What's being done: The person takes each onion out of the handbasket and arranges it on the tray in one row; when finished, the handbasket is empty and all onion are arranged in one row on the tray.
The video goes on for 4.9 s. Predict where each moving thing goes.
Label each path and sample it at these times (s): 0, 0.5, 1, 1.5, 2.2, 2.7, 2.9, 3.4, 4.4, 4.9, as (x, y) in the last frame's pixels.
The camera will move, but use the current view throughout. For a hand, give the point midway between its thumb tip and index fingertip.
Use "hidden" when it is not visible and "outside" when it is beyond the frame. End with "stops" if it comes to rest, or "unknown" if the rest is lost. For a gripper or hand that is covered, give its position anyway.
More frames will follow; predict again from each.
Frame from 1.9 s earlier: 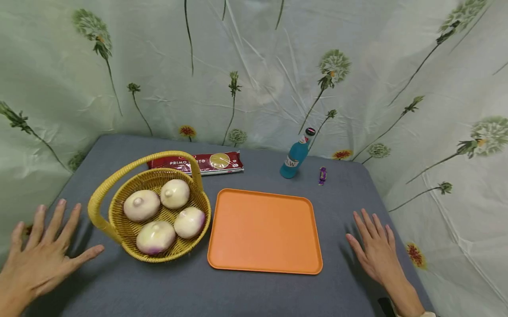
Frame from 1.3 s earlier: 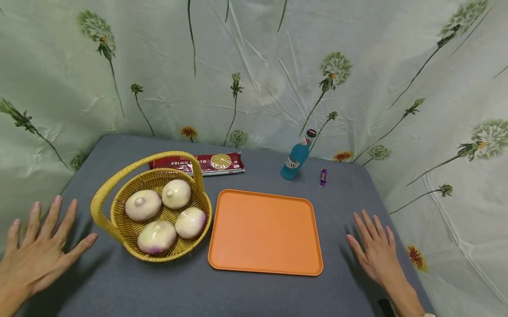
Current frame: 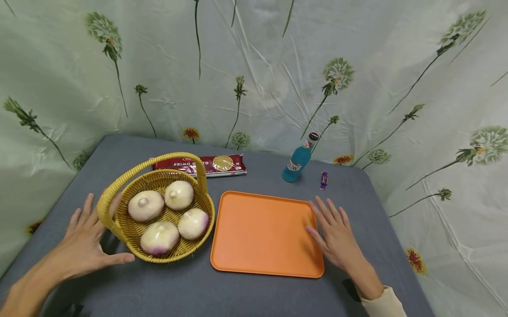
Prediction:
left hand: (121, 228) (129, 228) (133, 221) (131, 218) stops
right hand: (307, 217) (287, 215) (270, 213) (254, 211) (219, 213) (195, 216) (191, 216) (184, 221) (180, 225) (180, 225)

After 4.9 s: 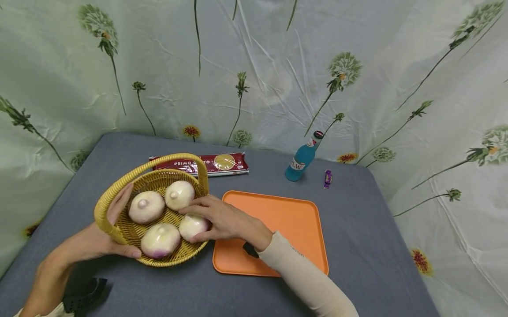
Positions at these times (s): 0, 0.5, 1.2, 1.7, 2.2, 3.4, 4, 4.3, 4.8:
peeled white onion with purple tinge: (194, 226) (194, 227) (193, 224) (195, 218) (206, 217) (233, 204) (238, 201) stops
right hand: (181, 228) (182, 229) (183, 226) (188, 221) (199, 220) (227, 206) (233, 203) stops

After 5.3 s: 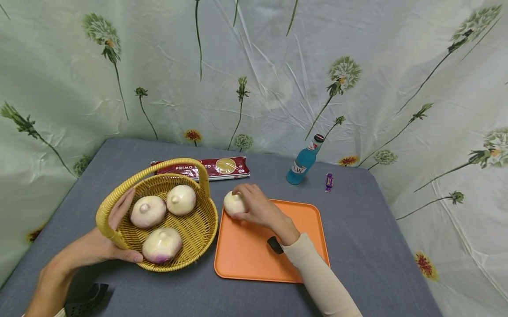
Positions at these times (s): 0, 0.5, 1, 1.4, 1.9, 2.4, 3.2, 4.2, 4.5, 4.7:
right hand: (230, 206) (229, 206) (228, 207) (227, 207) (227, 206) (227, 205) (219, 208) (194, 229) (184, 237) (179, 241)

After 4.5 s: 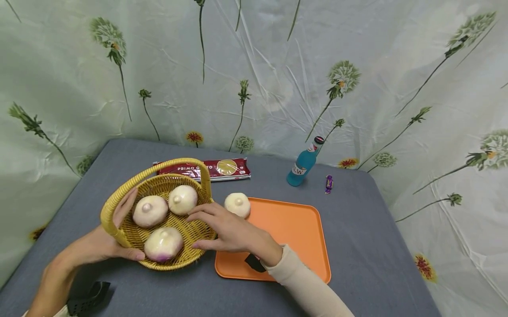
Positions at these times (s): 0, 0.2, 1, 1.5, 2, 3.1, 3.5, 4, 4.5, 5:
peeled white onion with purple tinge: (164, 245) (164, 245) (164, 245) (164, 245) (164, 244) (164, 239) (165, 237) (165, 235) (172, 231) (184, 226)
right hand: (186, 236) (181, 239) (164, 243) (158, 243) (155, 250) (156, 243) (157, 241) (159, 238) (167, 235) (180, 231)

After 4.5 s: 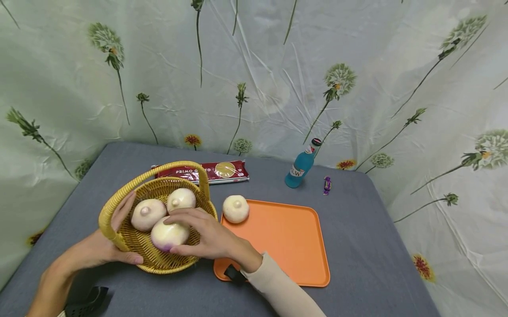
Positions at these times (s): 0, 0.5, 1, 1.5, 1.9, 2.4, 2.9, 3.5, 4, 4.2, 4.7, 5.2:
peeled white onion with purple tinge: (170, 234) (183, 229) (194, 228) (205, 226) (213, 223) (229, 217) (238, 214) (248, 209) (255, 207) (258, 206) (263, 208) (263, 210)
right hand: (165, 238) (178, 234) (189, 234) (199, 231) (208, 228) (223, 222) (234, 218) (242, 214) (250, 211) (253, 209) (259, 210) (257, 212)

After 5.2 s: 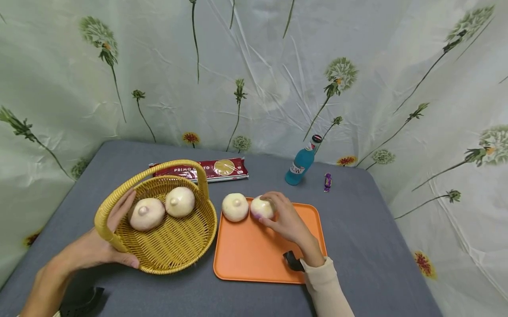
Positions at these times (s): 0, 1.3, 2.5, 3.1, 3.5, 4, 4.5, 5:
right hand: (257, 210) (255, 209) (245, 207) (230, 211) (223, 212) (215, 214) (201, 214) (185, 216)

